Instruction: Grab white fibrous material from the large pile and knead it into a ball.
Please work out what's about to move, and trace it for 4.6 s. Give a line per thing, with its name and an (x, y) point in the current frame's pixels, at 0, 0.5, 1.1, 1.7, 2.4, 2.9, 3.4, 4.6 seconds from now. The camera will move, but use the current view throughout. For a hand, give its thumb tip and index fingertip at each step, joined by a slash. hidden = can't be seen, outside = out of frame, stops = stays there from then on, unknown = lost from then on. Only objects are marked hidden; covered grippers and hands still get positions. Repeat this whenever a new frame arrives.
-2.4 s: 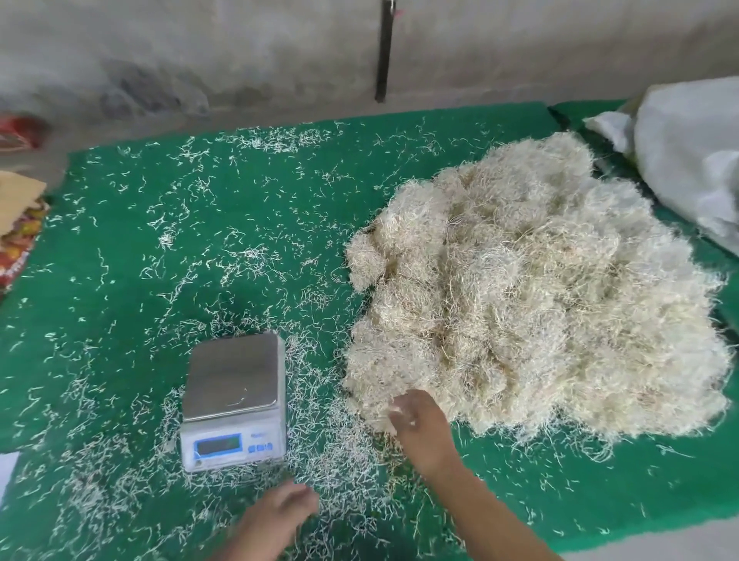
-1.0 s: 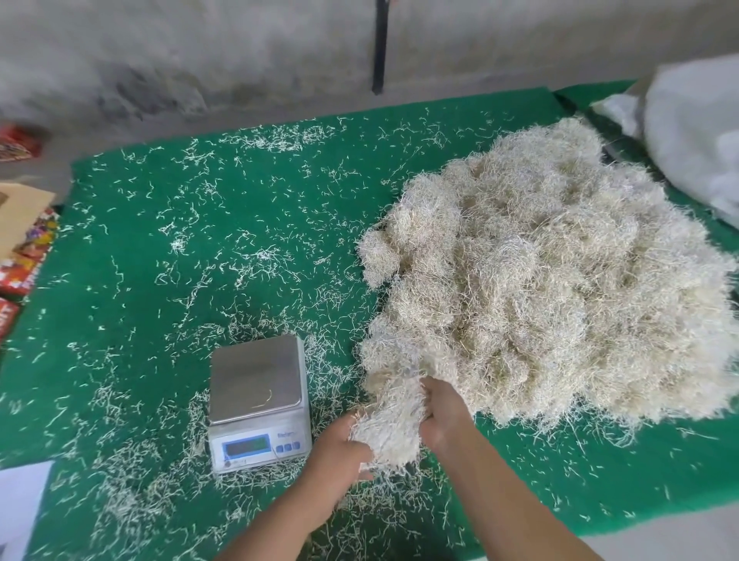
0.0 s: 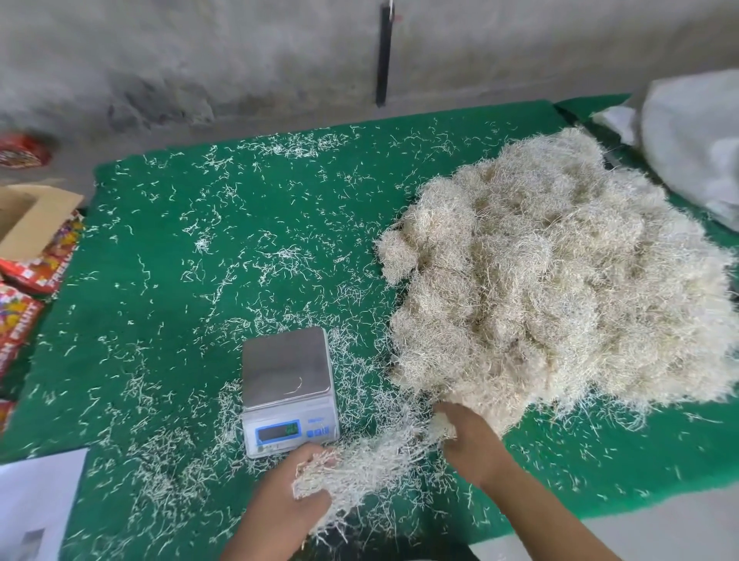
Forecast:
white fiber ball: (358, 466) (275, 505) (240, 411) (296, 439) (335, 448) (290, 462) (312, 459) (305, 417)
left hand: (327, 496)/(336, 447) (248, 479)/(233, 439) (236, 437)/(219, 389) (298, 435)/(278, 396) (353, 457)/(335, 398) (283, 474)/(272, 430) (311, 464)/(298, 435) (291, 410)/(284, 369)
right hand: (453, 449)/(433, 404) (420, 446)/(403, 386) (331, 429)/(326, 391) (378, 382)/(354, 385) (340, 384)/(327, 392) (369, 406)/(373, 400) (402, 399)/(398, 388) (449, 380)/(434, 371)

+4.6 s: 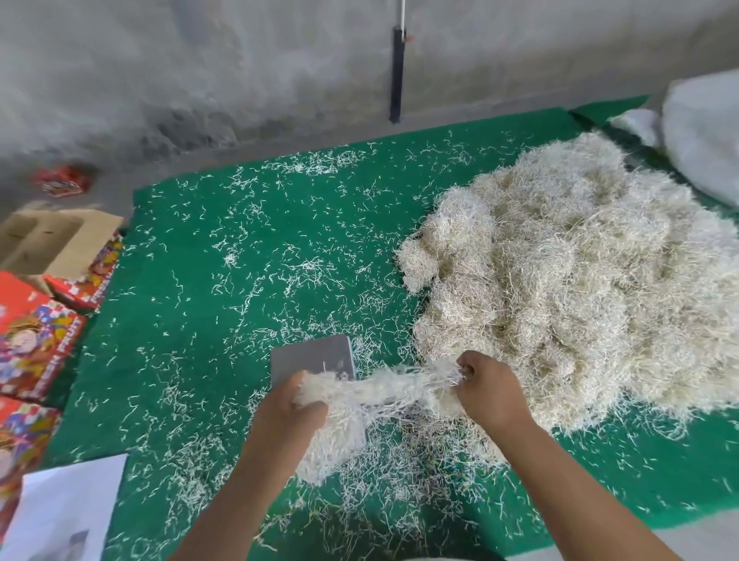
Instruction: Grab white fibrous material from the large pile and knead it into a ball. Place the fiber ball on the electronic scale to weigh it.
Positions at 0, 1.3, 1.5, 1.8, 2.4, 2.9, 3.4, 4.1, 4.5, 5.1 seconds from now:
white fiber ball: (335, 419) (256, 172) (242, 129) (289, 197) (235, 268) (330, 282) (272, 351) (283, 346) (301, 365) (298, 372)
left hand: (322, 410)/(314, 371) (266, 207)/(246, 130) (237, 157)/(200, 66) (291, 227)/(246, 166) (268, 271)/(276, 267) (296, 273)/(304, 271) (298, 344)/(274, 310) (290, 351)/(268, 349) (286, 362)/(278, 361) (221, 429)/(221, 420)
right hand: (475, 384)/(459, 375) (360, 212)/(348, 215) (296, 268)/(302, 261) (341, 207)/(330, 203) (229, 265)/(264, 201) (326, 251)/(353, 263) (274, 300)/(297, 304) (354, 392)/(351, 389) (352, 398)/(350, 395) (353, 401)/(346, 404)

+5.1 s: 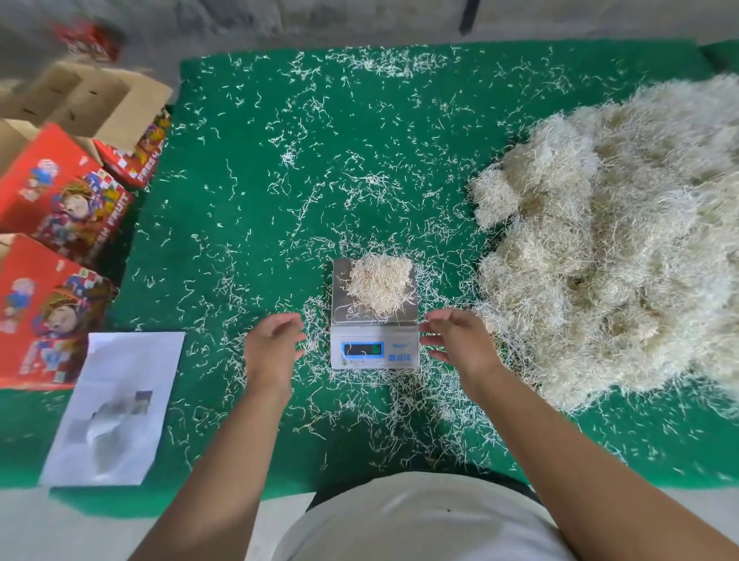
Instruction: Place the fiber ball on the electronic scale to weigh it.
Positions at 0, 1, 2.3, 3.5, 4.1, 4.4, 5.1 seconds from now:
white fiber ball: (380, 283) (392, 277) (417, 356) (379, 289) (379, 289) (379, 289) (404, 287)
left hand: (297, 324)/(298, 316) (410, 298)/(388, 242) (413, 356)/(400, 351) (324, 301)/(324, 285) (265, 331)/(266, 320) (330, 302)/(315, 281) (375, 311)/(405, 283)
right hand: (435, 322)/(427, 323) (501, 377)/(494, 377) (528, 299)/(524, 308) (531, 378)/(522, 372) (474, 342)/(467, 340) (500, 354)/(492, 352) (541, 427)/(534, 425)

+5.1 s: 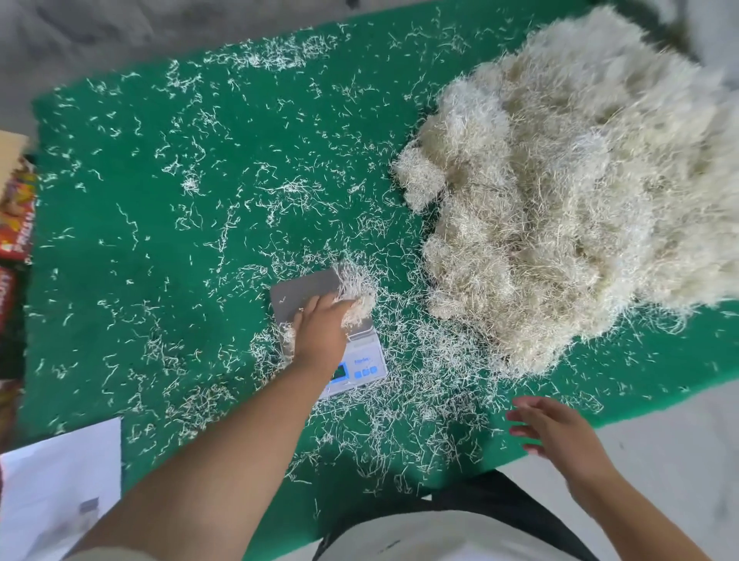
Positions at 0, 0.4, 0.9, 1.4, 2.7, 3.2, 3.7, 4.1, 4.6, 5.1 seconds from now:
white fiber ball: (350, 298) (365, 362) (406, 364) (391, 373) (414, 316) (300, 272) (204, 270) (339, 250) (341, 275) (299, 333)
left hand: (326, 333)/(350, 295) (345, 351)/(361, 340) (419, 385)/(409, 353) (405, 362)/(398, 384) (416, 302)/(433, 275) (325, 235)/(263, 180) (111, 212)/(141, 180) (308, 221)/(323, 204) (285, 280)/(277, 240) (276, 293)/(297, 301)
right hand: (519, 407)/(511, 407) (449, 340)/(446, 331) (395, 370)/(369, 376) (428, 378)/(424, 370) (454, 302)/(455, 274) (439, 283)/(432, 307) (453, 291)/(468, 247) (379, 175)/(275, 228) (323, 173)/(305, 211) (289, 284)/(303, 268)

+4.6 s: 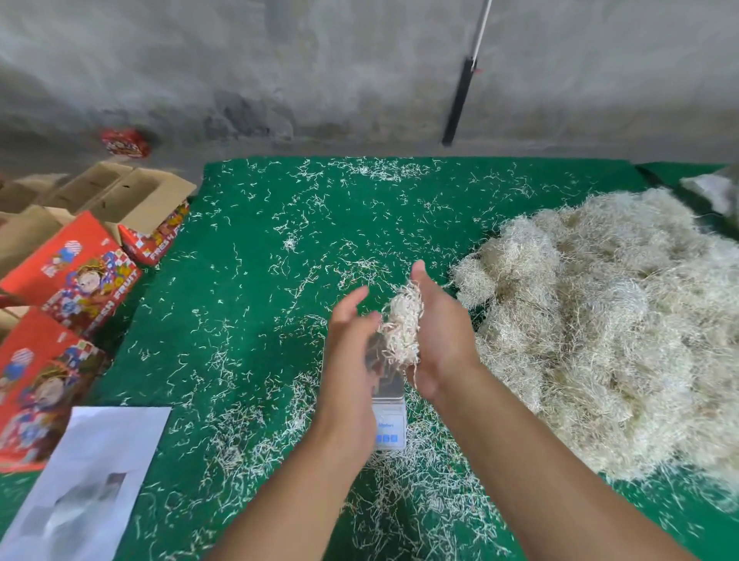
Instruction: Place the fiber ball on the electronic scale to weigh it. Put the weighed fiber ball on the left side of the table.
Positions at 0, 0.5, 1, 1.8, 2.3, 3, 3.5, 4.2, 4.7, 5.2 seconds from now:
white fiber ball: (402, 326) (353, 368) (380, 359) (349, 364) (349, 364) (349, 364) (343, 364) (298, 273) hidden hidden
left hand: (376, 309)/(373, 287) (348, 330)/(358, 342) (379, 373)/(364, 348) (302, 374)/(302, 376) (248, 416)/(250, 413) (286, 414)/(287, 413) (281, 389)/(266, 370) (287, 337)/(277, 317) unknown
right hand: (414, 255)/(391, 276) (364, 322)/(372, 318) (397, 365)/(405, 349) (392, 429)/(392, 419) (389, 413)/(383, 409) (405, 429)/(402, 425) (339, 385)/(345, 336) (299, 281)/(299, 255) unknown

